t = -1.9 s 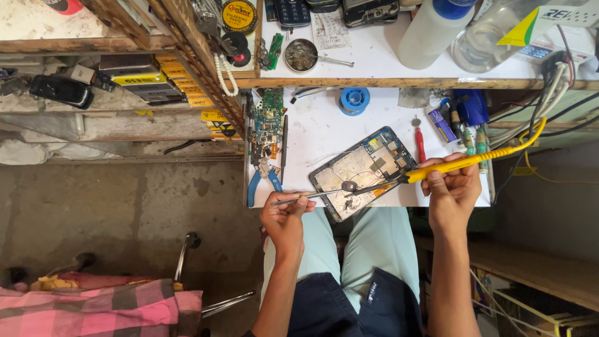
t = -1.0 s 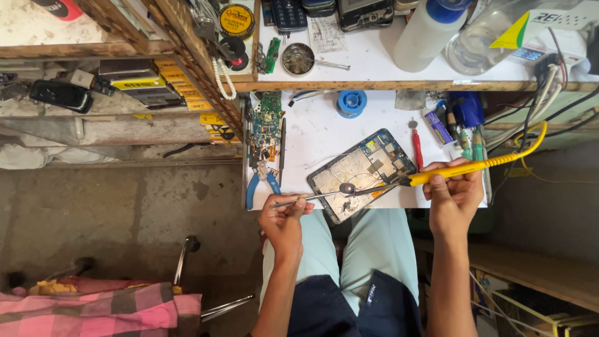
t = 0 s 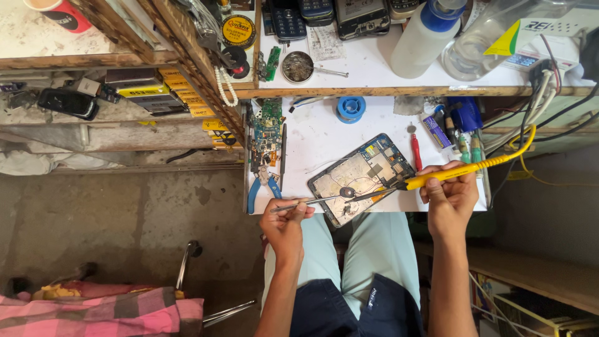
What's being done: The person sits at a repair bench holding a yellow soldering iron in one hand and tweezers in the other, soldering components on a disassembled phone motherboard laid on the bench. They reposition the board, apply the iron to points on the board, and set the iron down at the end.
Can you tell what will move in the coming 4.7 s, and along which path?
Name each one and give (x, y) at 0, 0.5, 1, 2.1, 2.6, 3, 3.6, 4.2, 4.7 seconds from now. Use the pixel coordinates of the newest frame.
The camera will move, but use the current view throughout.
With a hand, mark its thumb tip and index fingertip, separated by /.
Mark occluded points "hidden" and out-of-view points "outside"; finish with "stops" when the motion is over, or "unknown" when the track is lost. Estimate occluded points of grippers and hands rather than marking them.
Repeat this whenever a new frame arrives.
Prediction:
right hand: (431, 175)/(446, 168) (436, 176)/(452, 169) (433, 177)/(448, 170) (442, 177)/(459, 172) (434, 178)/(451, 172) stops

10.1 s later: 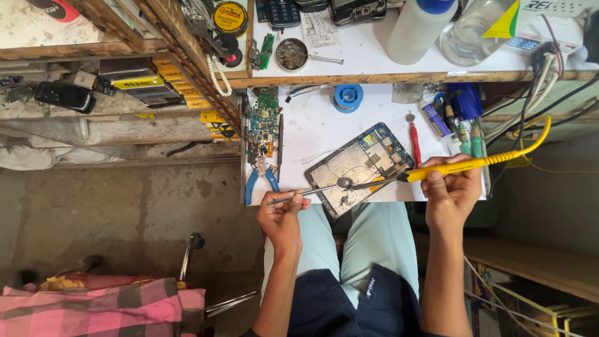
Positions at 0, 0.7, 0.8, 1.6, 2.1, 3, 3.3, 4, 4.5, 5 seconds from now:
yellow soldering iron: (438, 170) (449, 174) (450, 174) (454, 180) (459, 185) (461, 189) (461, 190) (458, 189) (452, 187) (448, 188)
right hand: (432, 167)/(451, 161) (445, 170)/(465, 164) (445, 171)/(464, 166) (451, 177)/(469, 172) (462, 182)/(472, 180) (466, 188)/(471, 183) (464, 188)/(470, 184) (461, 186)/(470, 180) (452, 185)/(464, 182) (446, 186)/(462, 183)

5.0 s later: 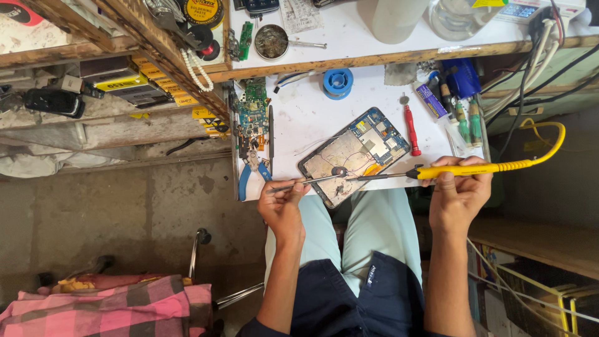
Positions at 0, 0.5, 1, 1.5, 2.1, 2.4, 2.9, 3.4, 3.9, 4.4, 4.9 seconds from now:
yellow soldering iron: (447, 171) (445, 173) (444, 172) (445, 173) (444, 173) (445, 173) (447, 174) (445, 175) (444, 174) (448, 175) (460, 189)
right hand: (445, 169)/(462, 165) (438, 170)/(460, 166) (437, 171)/(460, 167) (438, 170)/(461, 167) (437, 170)/(460, 167) (438, 171)/(461, 168) (440, 171)/(464, 168) (438, 173)/(462, 169) (437, 172)/(460, 168) (442, 174)/(466, 170) (461, 185)/(483, 185)

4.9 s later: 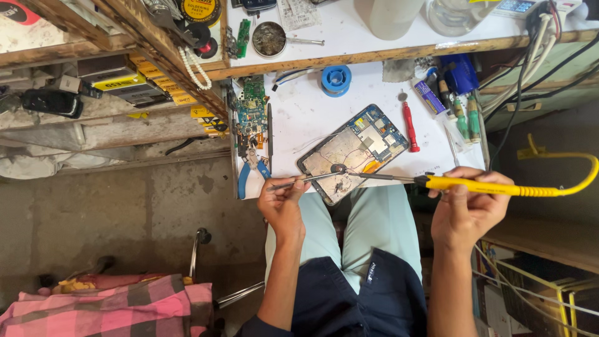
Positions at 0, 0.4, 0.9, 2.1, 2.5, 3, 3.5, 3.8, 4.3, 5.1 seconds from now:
yellow soldering iron: (459, 185) (452, 208) (444, 232) (413, 246) (412, 246) (412, 245) (413, 243) stops
right hand: (460, 181)/(482, 180) (448, 205)/(478, 209) (438, 225)/(465, 239) (402, 240)/(422, 249) (401, 239)/(422, 248) (402, 238)/(420, 247) (405, 238)/(422, 246) (405, 237)/(423, 247) stops

